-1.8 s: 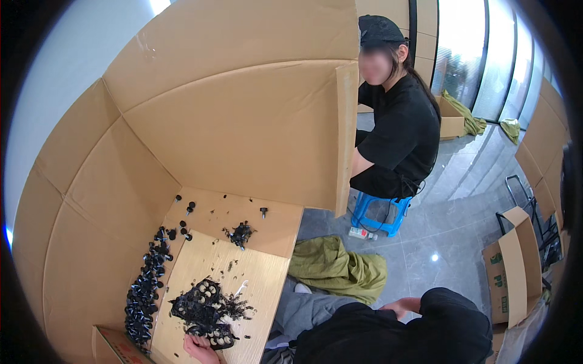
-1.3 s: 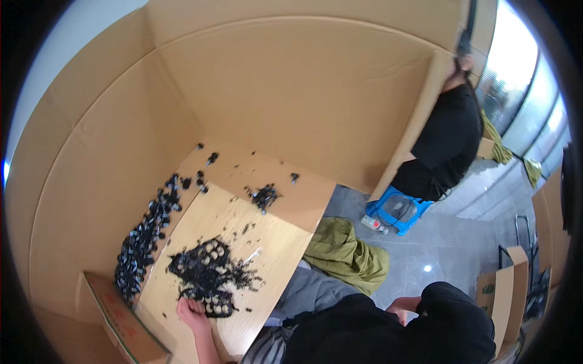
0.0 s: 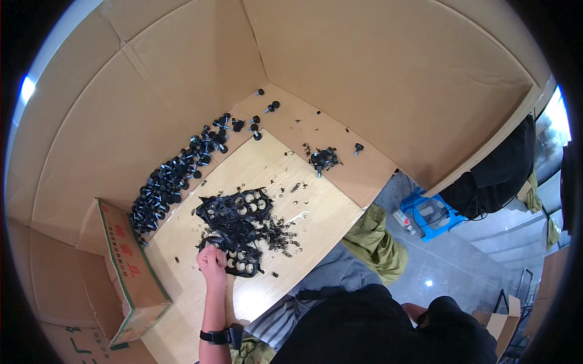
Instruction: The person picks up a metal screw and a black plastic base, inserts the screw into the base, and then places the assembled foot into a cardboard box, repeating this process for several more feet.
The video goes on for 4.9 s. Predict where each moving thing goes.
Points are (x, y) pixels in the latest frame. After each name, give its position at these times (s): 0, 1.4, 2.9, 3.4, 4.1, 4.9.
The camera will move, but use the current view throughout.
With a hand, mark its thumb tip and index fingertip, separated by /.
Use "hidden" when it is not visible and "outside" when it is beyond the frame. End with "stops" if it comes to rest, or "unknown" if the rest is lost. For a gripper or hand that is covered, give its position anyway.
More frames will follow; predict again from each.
black foot with metal screw: hidden (204, 253) (205, 224) (218, 231) (224, 227) (227, 231)
thin metal pick tool: (299, 217) (293, 213) (214, 214) (232, 212) (231, 215) (228, 218)
left hand: (211, 244)/(215, 260) (195, 247)/(205, 248) (198, 228)/(203, 217) (202, 231)/(212, 213) (222, 230)/(214, 211) (212, 230)/(221, 212)
right hand: (407, 323)/(409, 324) (302, 218)/(299, 211) (219, 215)/(214, 215) (228, 219)/(222, 219) stops

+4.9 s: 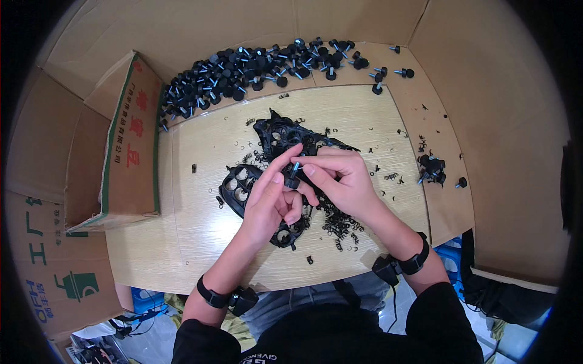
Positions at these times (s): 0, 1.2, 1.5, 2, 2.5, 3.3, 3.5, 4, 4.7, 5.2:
black foot with metal screw: (292, 178) (294, 177) (297, 183) (294, 177) (290, 173) (294, 176) (294, 176) (284, 171) (287, 178) (260, 154)
thin metal pick tool: (308, 166) (310, 170) (317, 170) (311, 167) (307, 169) (304, 166) (303, 166) (301, 164) (306, 162) (331, 145)
left hand: (275, 168)/(296, 147) (296, 189)/(285, 150) (305, 195)/(288, 158) (291, 186)/(289, 153) (292, 186)/(288, 159) (294, 189)/(293, 163) (294, 190)/(293, 164) (279, 175)/(280, 164) (278, 178)/(283, 165) (249, 156)/(255, 149)
right hand: (306, 169)/(299, 161) (310, 173)/(303, 164) (306, 179)/(303, 172) (310, 172)/(298, 161) (308, 172)/(300, 165) (307, 174)/(303, 170) (306, 173)/(302, 168) (298, 176)/(294, 163) (296, 178)/(296, 180) (312, 153)/(312, 157)

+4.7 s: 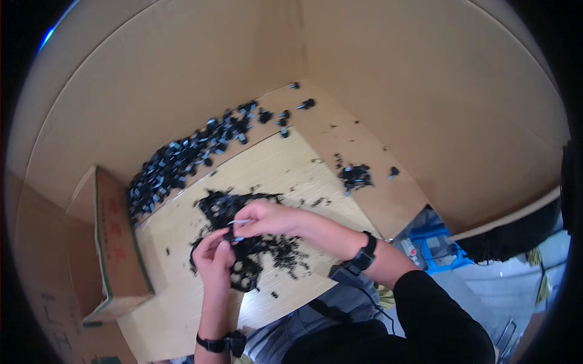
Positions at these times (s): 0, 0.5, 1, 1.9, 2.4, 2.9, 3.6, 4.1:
black foot with metal screw: (230, 238) (205, 227) (227, 233) (229, 229) (232, 229) (237, 235) (220, 233) (207, 236)
thin metal pick tool: (240, 221) (253, 201) (237, 222) (244, 212) (248, 206) (247, 214) (254, 191) (271, 161)
left hand: (223, 241)/(225, 230) (197, 231)/(200, 224) (215, 233)/(224, 229) (230, 237)/(229, 220) (229, 234)/(228, 225) (240, 239)/(235, 230) (217, 238)/(214, 230) (201, 240)/(201, 234)
right hand: (236, 236)/(238, 238) (240, 213)/(244, 216) (237, 226)/(230, 222) (236, 227)/(234, 226) (239, 223)/(234, 216) (244, 229)/(241, 226) (246, 204)/(246, 205) (259, 171)/(258, 174)

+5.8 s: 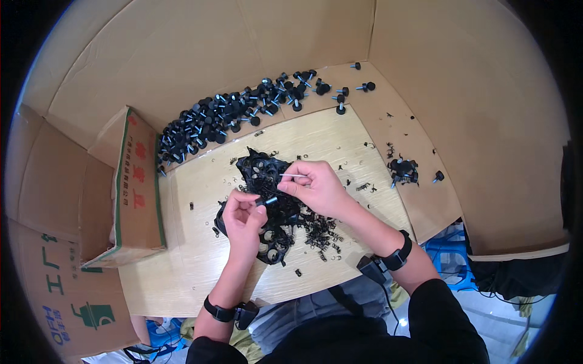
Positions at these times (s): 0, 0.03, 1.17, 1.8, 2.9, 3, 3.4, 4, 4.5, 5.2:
black foot with metal screw: (264, 202) (261, 202) (260, 201) (254, 197) (237, 195) (244, 197) (261, 200) (257, 202) (257, 199) (254, 195)
thin metal pick tool: (293, 176) (293, 173) (288, 182) (278, 184) (303, 165) (299, 169) (296, 173) (297, 172) (296, 172) (289, 175)
left hand: (260, 204)/(251, 199) (259, 205)/(250, 200) (252, 197)/(256, 179) (254, 198)/(248, 197) (228, 194)/(239, 186) (237, 195)/(248, 188) (256, 197)/(265, 192) (253, 198)/(260, 197) (253, 192)/(261, 194) (241, 191)/(244, 189)
right hand: (281, 188)/(285, 186) (281, 185)/(286, 183) (284, 192)/(270, 172) (276, 192)/(277, 188) (290, 167)/(291, 170) (289, 172)/(291, 174) (285, 179)/(286, 179) stops

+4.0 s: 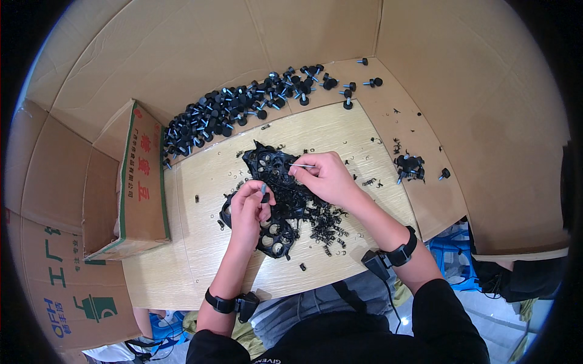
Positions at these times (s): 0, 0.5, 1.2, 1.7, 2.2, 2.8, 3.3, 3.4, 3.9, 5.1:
black foot with metal screw: (264, 195) (264, 191) (258, 187) (266, 131) (290, 105) (341, 107) stops
thin metal pick tool: (304, 166) (303, 166) (296, 168) (285, 163) (292, 158) (293, 162) (296, 154) (317, 157) (391, 168) (391, 158)
left hand: (259, 191)/(266, 190) (259, 185)/(267, 188) (247, 184)/(250, 182) (243, 129)/(238, 130) (272, 107)/(272, 103) (307, 93)/(307, 77) (251, 181)/(242, 188) (250, 226)/(240, 239) (247, 261)/(241, 275) (239, 256)/(229, 273)
right hand: (293, 172)/(294, 172) (293, 172)/(294, 173) (291, 172)/(294, 173) (284, 166)/(284, 168) (292, 161)/(293, 162) (294, 164)/(295, 163) (297, 155)/(300, 154) (312, 143)/(313, 142) (389, 175)/(389, 166) (391, 169)/(395, 157)

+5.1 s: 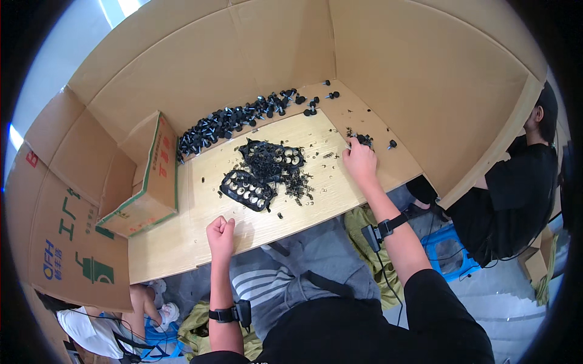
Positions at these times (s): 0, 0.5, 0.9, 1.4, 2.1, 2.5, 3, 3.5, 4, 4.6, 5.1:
thin metal pick tool: (348, 142) (350, 144) (349, 146) (351, 145) (335, 140) (257, 151) (257, 158) (251, 159) (261, 162) (263, 163) (268, 151)
black foot with screw and ragged edge: hidden hidden (352, 141) (352, 143) (327, 147) (252, 164) (247, 169) (246, 168) (246, 171) stops
left hand: (233, 220)/(223, 233) (235, 218)/(225, 233) (234, 219)/(225, 233) (237, 209)/(222, 222) (248, 183)/(238, 187) (251, 175)/(243, 151) (249, 174)/(245, 160) (249, 174)/(244, 166) (254, 178)/(241, 167) (254, 180)/(247, 169) (250, 180)/(245, 168)
right hand: (349, 150)/(351, 141) (350, 150)/(353, 143) (352, 149)/(353, 142) (352, 147)/(352, 141) (328, 143)/(324, 138) (257, 157)/(248, 157) (254, 163)/(245, 161) (256, 156)/(246, 161) (252, 169)/(251, 168) (252, 170)/(253, 171) (257, 157)/(259, 160)

